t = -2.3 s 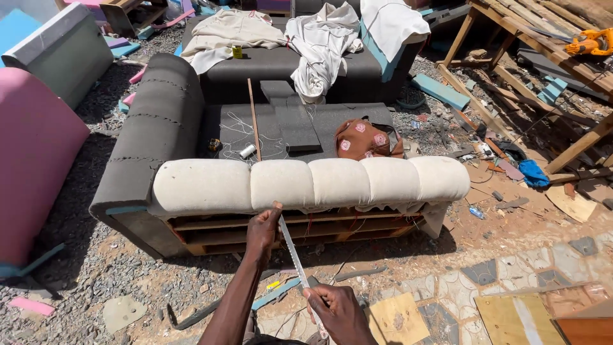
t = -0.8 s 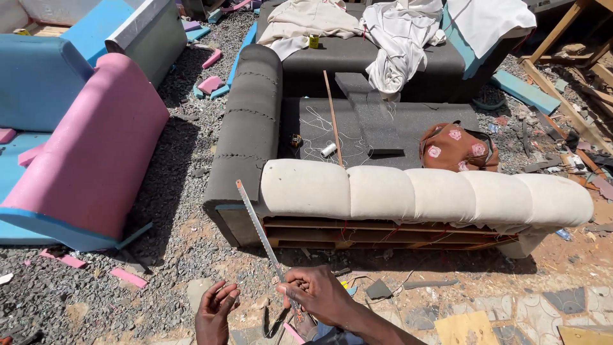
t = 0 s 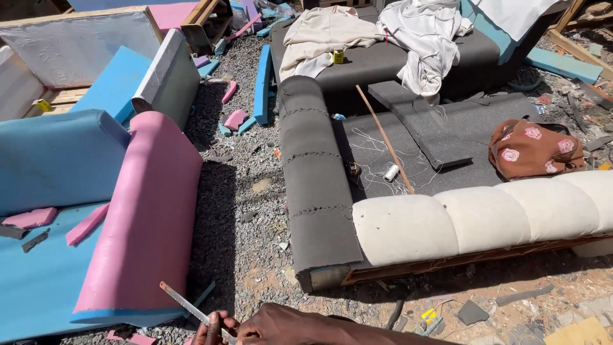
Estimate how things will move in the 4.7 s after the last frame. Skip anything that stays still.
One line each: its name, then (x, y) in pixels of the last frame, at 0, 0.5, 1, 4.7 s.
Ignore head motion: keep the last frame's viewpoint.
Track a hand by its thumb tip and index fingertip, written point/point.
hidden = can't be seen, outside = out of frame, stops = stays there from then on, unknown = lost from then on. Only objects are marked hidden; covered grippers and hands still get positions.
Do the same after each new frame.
thin metal hacksaw blade with orange tip: (224, 334) (184, 270) (184, 203) hidden
left hand: (210, 314)/(224, 311) (181, 261)/(193, 261) (186, 202)/(199, 211) unknown

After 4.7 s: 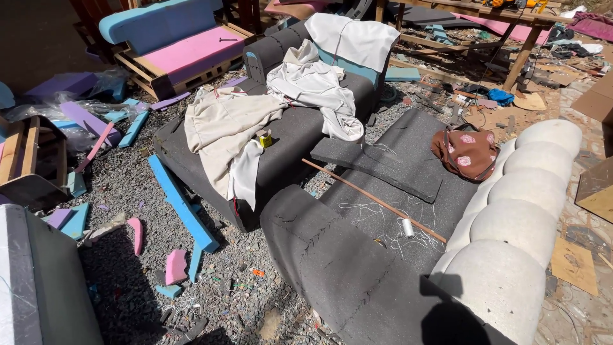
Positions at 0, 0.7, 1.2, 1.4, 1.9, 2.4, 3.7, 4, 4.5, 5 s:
thin metal hacksaw blade with orange tip: hidden hidden hidden hidden (223, 234) (206, 208) (210, 193) (211, 198) (225, 201) (230, 209)

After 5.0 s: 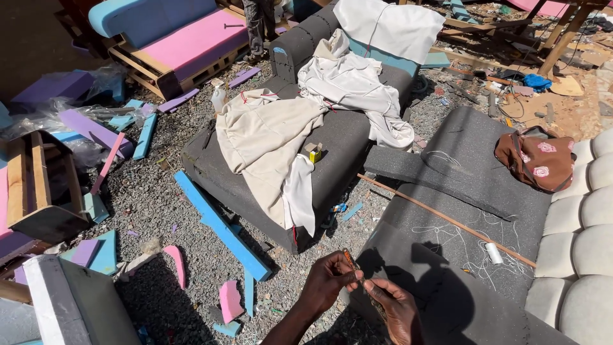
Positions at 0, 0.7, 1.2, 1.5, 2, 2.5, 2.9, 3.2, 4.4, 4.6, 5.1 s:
thin metal hacksaw blade with orange tip: (369, 290) (374, 292) (376, 292) (375, 294) (374, 306) (372, 312) (368, 303) (362, 294) (370, 291) (373, 292) (364, 286)
left hand: (362, 275)/(350, 275) (367, 273)/(357, 270) (368, 268)/(358, 274) (366, 271)/(353, 278) (371, 285)/(366, 284) (370, 288)/(364, 290) (364, 283)/(360, 283) (355, 269)/(350, 271) (361, 270)/(353, 273) (363, 271)/(356, 272) (350, 257)/(344, 264)
right hand: (367, 284)/(365, 279) (374, 279)/(373, 267) (374, 278)/(369, 278) (372, 280)/(367, 285) (375, 299)/(372, 300) (369, 302)/(357, 303) (369, 295)/(360, 298) (401, 277)/(398, 290) (378, 291)/(370, 288) (378, 289)/(371, 287) (420, 278)/(410, 288)

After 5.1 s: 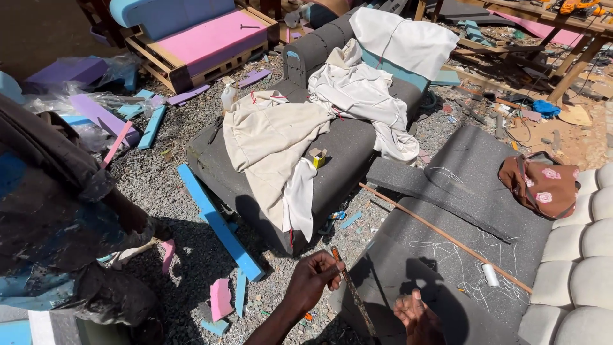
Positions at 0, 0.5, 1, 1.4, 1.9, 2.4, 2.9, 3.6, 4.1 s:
thin metal hacksaw blade with orange tip: (356, 296) (358, 270) (364, 273) (377, 275) (395, 284) (398, 283) (372, 270) (354, 267) (360, 269)
left hand: (345, 265)/(339, 271) (341, 233)/(337, 239) (352, 239)/(343, 239) (363, 238)/(355, 239) (366, 233)/(366, 230) (368, 234)/(365, 235) (336, 226)/(337, 237) (315, 224)/(314, 238) (329, 227)/(323, 238)
right hand: (413, 294)/(403, 303) (377, 305)/(367, 315) (380, 306)/(370, 319) (392, 306)/(381, 320) (414, 313)/(405, 331) (421, 313)/(414, 331) (400, 300)/(396, 317) (383, 292)/(380, 310) (385, 295)/(381, 311)

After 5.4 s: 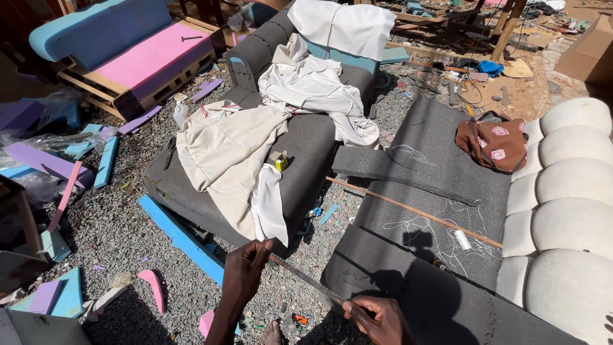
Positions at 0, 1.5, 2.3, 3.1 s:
thin metal hacksaw blade with orange tip: (312, 283) (336, 262) (323, 264) (317, 270)
left hand: (270, 244)/(262, 267) (289, 216)/(296, 220) (286, 213)/(282, 231) (273, 215)/(267, 238)
right hand: (346, 302)/(345, 319) (363, 293)/(353, 296) (353, 294)/(347, 303) (349, 299)/(343, 303)

